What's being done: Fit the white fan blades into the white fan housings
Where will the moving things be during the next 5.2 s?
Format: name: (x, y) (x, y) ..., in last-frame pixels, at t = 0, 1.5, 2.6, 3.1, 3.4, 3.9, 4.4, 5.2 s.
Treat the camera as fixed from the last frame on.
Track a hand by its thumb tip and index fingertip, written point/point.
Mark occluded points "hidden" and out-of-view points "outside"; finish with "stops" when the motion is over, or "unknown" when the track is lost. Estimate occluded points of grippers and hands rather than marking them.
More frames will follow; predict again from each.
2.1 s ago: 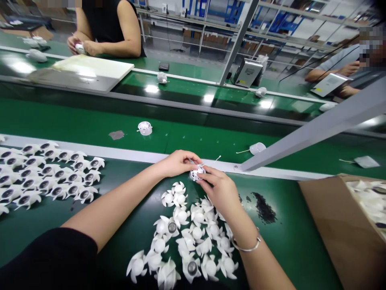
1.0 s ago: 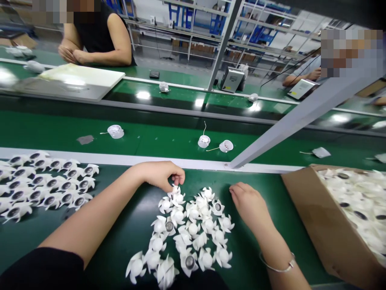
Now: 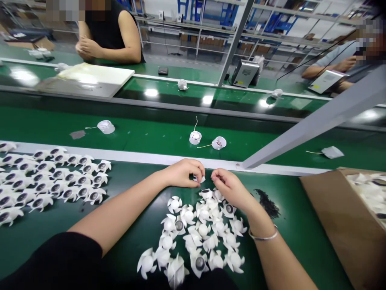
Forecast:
white fan housing with wire: (219, 143) (187, 140) (201, 169) (200, 172) (201, 177) (127, 136) stops
white fan blade: hidden (204, 195) (204, 195) (204, 195) (204, 195) (204, 195) (209, 194) (204, 178)
left hand: (200, 186)/(200, 185) (199, 187)/(199, 171) (201, 166)/(202, 160) (201, 167)/(202, 162) (201, 169)/(200, 164) (202, 183)/(206, 174) (204, 192)/(210, 192) (201, 180)/(208, 179)
right hand: (214, 178)/(212, 182) (185, 145)/(194, 129) (202, 177)/(199, 172) (200, 178)/(198, 173) (200, 181)/(199, 176) (250, 168)/(251, 161) (252, 201)/(247, 200) (247, 198)/(245, 201)

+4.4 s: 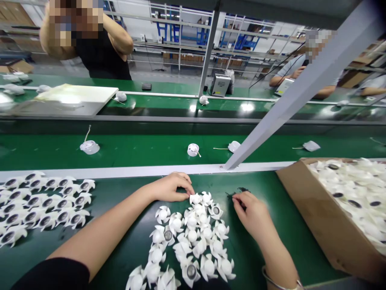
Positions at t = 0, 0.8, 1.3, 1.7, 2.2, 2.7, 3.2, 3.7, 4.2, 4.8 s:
white fan housing with wire: (234, 147) (234, 147) (234, 147) (234, 147) (234, 147) (234, 147) (234, 147) (171, 149) (202, 175) (186, 181)
white fan blade: (195, 199) (190, 183) (188, 185) stops
left hand: (190, 197)/(196, 196) (186, 186)/(193, 184) (187, 193)/(189, 185) (183, 188)/(182, 179) (183, 187)/(179, 179) (184, 188)/(180, 178) (183, 188)/(180, 178) (182, 188)/(189, 180) (186, 188)/(191, 185) (187, 179)/(187, 178)
right hand: (236, 199)/(232, 199) (232, 197)/(231, 201) (234, 195)/(233, 198) (196, 181)/(196, 185) (189, 182)/(188, 184) (189, 184)/(188, 185) (193, 176)/(187, 174) (173, 153)/(168, 152) (202, 183)/(204, 175) (190, 189)/(187, 185)

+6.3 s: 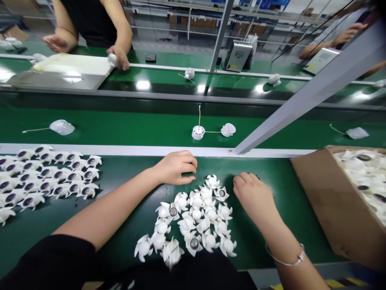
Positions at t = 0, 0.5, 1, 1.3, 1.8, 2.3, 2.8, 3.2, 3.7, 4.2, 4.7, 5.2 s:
white fan housing with wire: (228, 130) (228, 130) (228, 130) (228, 130) (228, 130) (189, 146) (170, 159) (174, 161) (178, 169) (91, 132) stops
white fan blade: (181, 174) (188, 164) (187, 164) (186, 164) (189, 165) (187, 167) (187, 165) (188, 165) (188, 166) hidden hidden hidden
white fan blade: (182, 201) (182, 201) (182, 201) (182, 201) (182, 201) (182, 201) (182, 201) (182, 201) (182, 201) (182, 201) (183, 184) (187, 163)
left hand: (194, 175)/(195, 175) (190, 177)/(199, 160) (187, 173)/(198, 147) (188, 174)/(198, 147) (189, 176)/(197, 151) (190, 165)/(194, 148) (189, 154)/(190, 148) (188, 160)/(193, 154) (188, 160)/(189, 153) (188, 199)/(180, 188) (178, 195)/(189, 188) (194, 172)/(196, 163)
right hand: (237, 182)/(237, 184) (238, 180)/(237, 183) (191, 165)/(190, 166) (190, 166)/(189, 164) (197, 137)/(191, 122) (206, 149)/(211, 139) (190, 170)/(189, 164) (188, 170)/(186, 166) (188, 170)/(187, 165) (233, 163)/(235, 150) (248, 186)/(246, 184) (251, 184)/(246, 186)

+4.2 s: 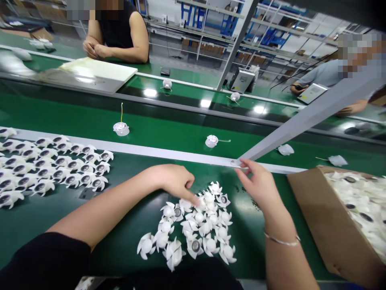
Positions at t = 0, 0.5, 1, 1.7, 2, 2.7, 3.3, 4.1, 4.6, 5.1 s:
white fan housing with wire: (285, 149) (285, 149) (285, 149) (285, 149) (285, 149) (285, 149) (221, 147) (188, 164) (189, 168) (204, 144)
white fan blade: (186, 204) (188, 186) (194, 167) (196, 171) (195, 172) (196, 171) (197, 169) (196, 171) (196, 172) hidden
left hand: (195, 199)/(186, 189) (185, 194)/(195, 190) (201, 176)/(203, 168) (194, 178)/(200, 167) (193, 176)/(199, 167) (192, 175)/(200, 166) (196, 173)/(202, 153) (195, 162)/(197, 156) (196, 163)/(196, 158) (193, 203)/(193, 189)
right hand: (236, 171)/(238, 160) (249, 195)/(247, 194) (251, 194)/(246, 196) (213, 177)/(212, 180) (198, 171)/(198, 173) (204, 168)/(201, 162) (218, 151)/(224, 145) (197, 173)/(194, 168) (198, 173)/(194, 169) (236, 163)/(250, 149)

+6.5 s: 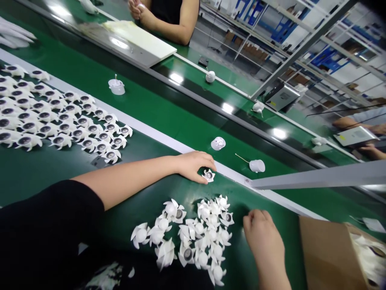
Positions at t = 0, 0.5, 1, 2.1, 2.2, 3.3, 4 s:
white fan housing with wire: (257, 166) (257, 166) (257, 166) (224, 177) (217, 175) (242, 124) (242, 124)
white fan blade: (204, 209) (204, 209) (204, 209) (204, 209) (204, 209) (207, 208) (212, 181)
left hand: (207, 183)/(217, 174) (206, 184)/(213, 176) (206, 182)/(210, 175) (215, 164)/(216, 165) (215, 164)/(215, 164) (210, 225)/(209, 203) (211, 186)/(215, 184)
right hand: (249, 215)/(249, 219) (215, 179)/(214, 182) (210, 177)/(210, 177) (224, 182)/(227, 178) (216, 184)/(216, 179) (264, 190)/(267, 185) (250, 213)/(247, 213)

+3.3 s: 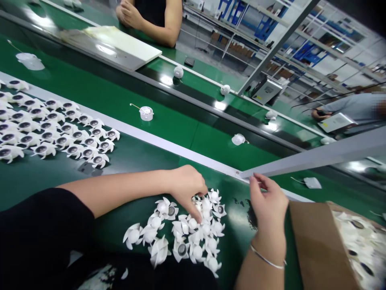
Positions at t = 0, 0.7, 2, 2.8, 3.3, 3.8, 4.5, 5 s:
white fan housing with wire: (312, 183) (312, 183) hidden hidden (373, 207) (208, 174) (208, 178) (233, 162)
white fan blade: (198, 203) (203, 177) (200, 177) (200, 175) (200, 178) (201, 179) (201, 179) hidden
left hand: (200, 218)/(199, 197) (200, 181)/(205, 179) (199, 182)/(205, 173) (201, 180)/(203, 173) (201, 184)/(205, 173) (207, 170)/(205, 167) (206, 173)/(206, 170) (208, 163)/(204, 158)
right hand: (251, 179)/(254, 175) (241, 204)/(239, 204) (204, 182)/(201, 181) unknown

